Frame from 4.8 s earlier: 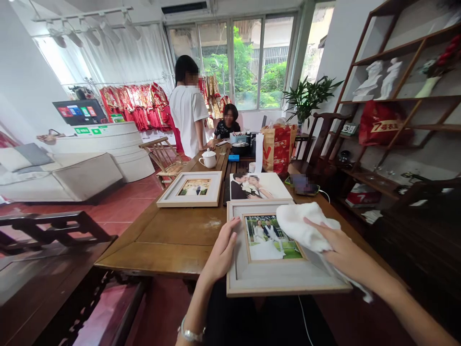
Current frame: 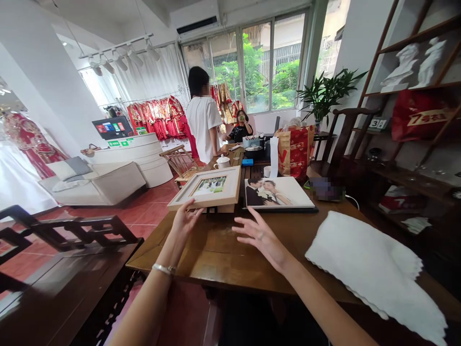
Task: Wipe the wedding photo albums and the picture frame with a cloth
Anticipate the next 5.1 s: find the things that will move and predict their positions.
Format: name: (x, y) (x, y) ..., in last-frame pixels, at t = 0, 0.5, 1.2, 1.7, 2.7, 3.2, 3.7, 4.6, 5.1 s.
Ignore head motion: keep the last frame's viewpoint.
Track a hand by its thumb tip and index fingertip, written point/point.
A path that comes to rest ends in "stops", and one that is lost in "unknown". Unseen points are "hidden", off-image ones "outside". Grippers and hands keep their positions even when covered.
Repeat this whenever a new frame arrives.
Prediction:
white cleaning cloth: (369, 267) (369, 267) (369, 267) (369, 267) (369, 267) (369, 267) (369, 267) (428, 279) (433, 294)
white wedding album with couple close-up cover: (277, 193) (277, 193) (277, 193) (277, 193) (281, 192) (277, 191) (279, 191) (275, 246) (292, 252)
left hand: (195, 201)/(193, 196) (199, 194)/(196, 190) (201, 195)/(199, 198) (216, 199)/(215, 211) (259, 193)/(254, 190) unknown
right hand: (246, 222)/(248, 205) (290, 250)/(278, 233) (297, 252)/(285, 241) (291, 253)/(280, 246) (315, 198)/(312, 195) (307, 193)/(308, 192) (369, 219)/(374, 209) outside unknown

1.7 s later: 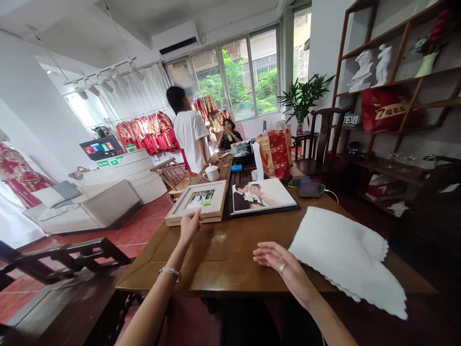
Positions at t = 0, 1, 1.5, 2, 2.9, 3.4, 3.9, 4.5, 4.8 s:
white cleaning cloth: (344, 252) (344, 252) (344, 252) (344, 252) (389, 261) (392, 273) (395, 288) (333, 242) (334, 240)
white wedding album with couple close-up cover: (262, 195) (262, 195) (261, 195) (262, 195) (257, 247) (272, 252) (273, 248) (277, 248) (277, 246)
left hand: (202, 209)/(202, 220) (244, 198)/(239, 196) unknown
right hand: (267, 253)/(258, 247) (290, 198)/(288, 195) (288, 193)/(289, 192) (338, 212)/(344, 202) (427, 258)/(428, 251) unknown

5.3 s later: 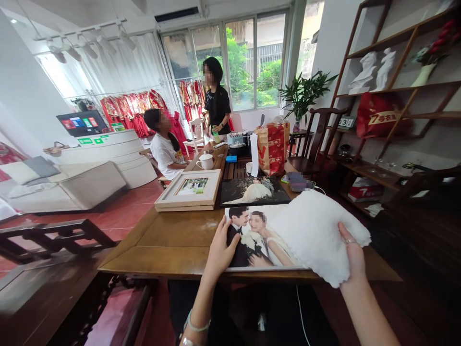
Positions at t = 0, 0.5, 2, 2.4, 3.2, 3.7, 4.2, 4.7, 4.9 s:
white cleaning cloth: (320, 234) (320, 234) (320, 217) (288, 212) (289, 212) (302, 252) (284, 213) (292, 261) (290, 228)
right hand: (336, 224)/(321, 214) (336, 223)/(321, 221) (323, 239)/(324, 217) (285, 229)/(272, 211) (291, 230)/(274, 214) (297, 275)/(273, 246) (267, 228)/(262, 209) (291, 286)/(269, 259) (282, 246)/(271, 223)

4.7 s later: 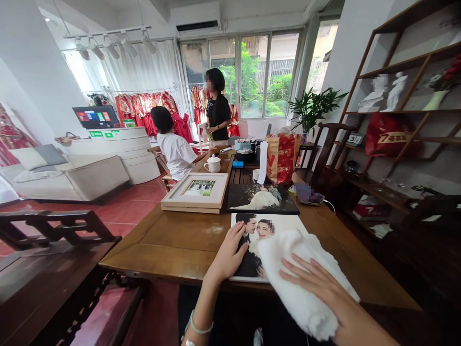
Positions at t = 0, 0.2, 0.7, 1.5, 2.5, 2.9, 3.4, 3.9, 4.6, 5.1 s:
white cleaning cloth: (304, 276) (301, 240) (273, 277) (250, 209) (310, 276) (292, 213) (309, 284) (294, 219) (302, 232) (284, 234)
left hand: (246, 244)/(250, 225) (247, 244)/(249, 225) (241, 232)/(246, 224) (247, 244)/(249, 227) stops
right hand: (303, 303)/(281, 271) (292, 259)/(281, 232) (271, 311)/(244, 265) (247, 222)/(240, 221) (310, 302)/(289, 272) (288, 230)/(278, 213) (318, 312)/(285, 275) (279, 233)/(274, 214) (303, 254)/(283, 232) (290, 260)/(262, 231)

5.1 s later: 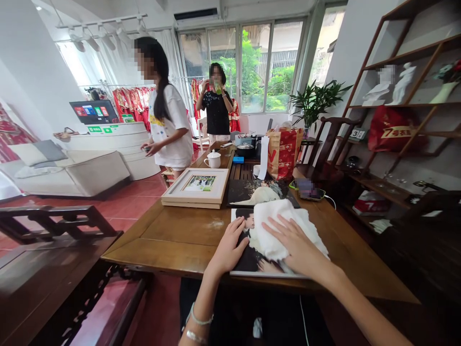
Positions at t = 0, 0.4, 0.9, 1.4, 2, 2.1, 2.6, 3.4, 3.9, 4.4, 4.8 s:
white cleaning cloth: (284, 229) (297, 260) (285, 237) (289, 267) (254, 204) (249, 204) (296, 216) (308, 276) (285, 207) (295, 260) (298, 223)
right hand: (289, 254)/(262, 226) (296, 287)/(271, 251) (276, 258)/(260, 227) (295, 303)/(262, 258) (254, 220)/(246, 218) (248, 220)/(240, 219) (299, 231)/(285, 218) (315, 304)/(282, 269) (283, 225)/(269, 207) (314, 289)/(279, 257) (284, 241)/(275, 219)

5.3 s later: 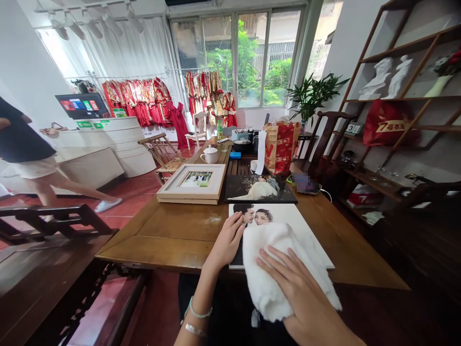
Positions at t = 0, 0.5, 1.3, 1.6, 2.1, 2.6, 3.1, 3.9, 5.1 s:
white cleaning cloth: (282, 269) (278, 207) (294, 204) (290, 249) (298, 216) (290, 244) (306, 224) (302, 244) (303, 221)
right hand: (294, 313)/(254, 261) (275, 216)/(265, 210) (298, 223)/(280, 204) (302, 280)/(270, 249) (292, 231)/(282, 209) (291, 270)/(264, 238) (312, 247)/(289, 218) (311, 271)/(282, 240) (308, 241)/(285, 218)

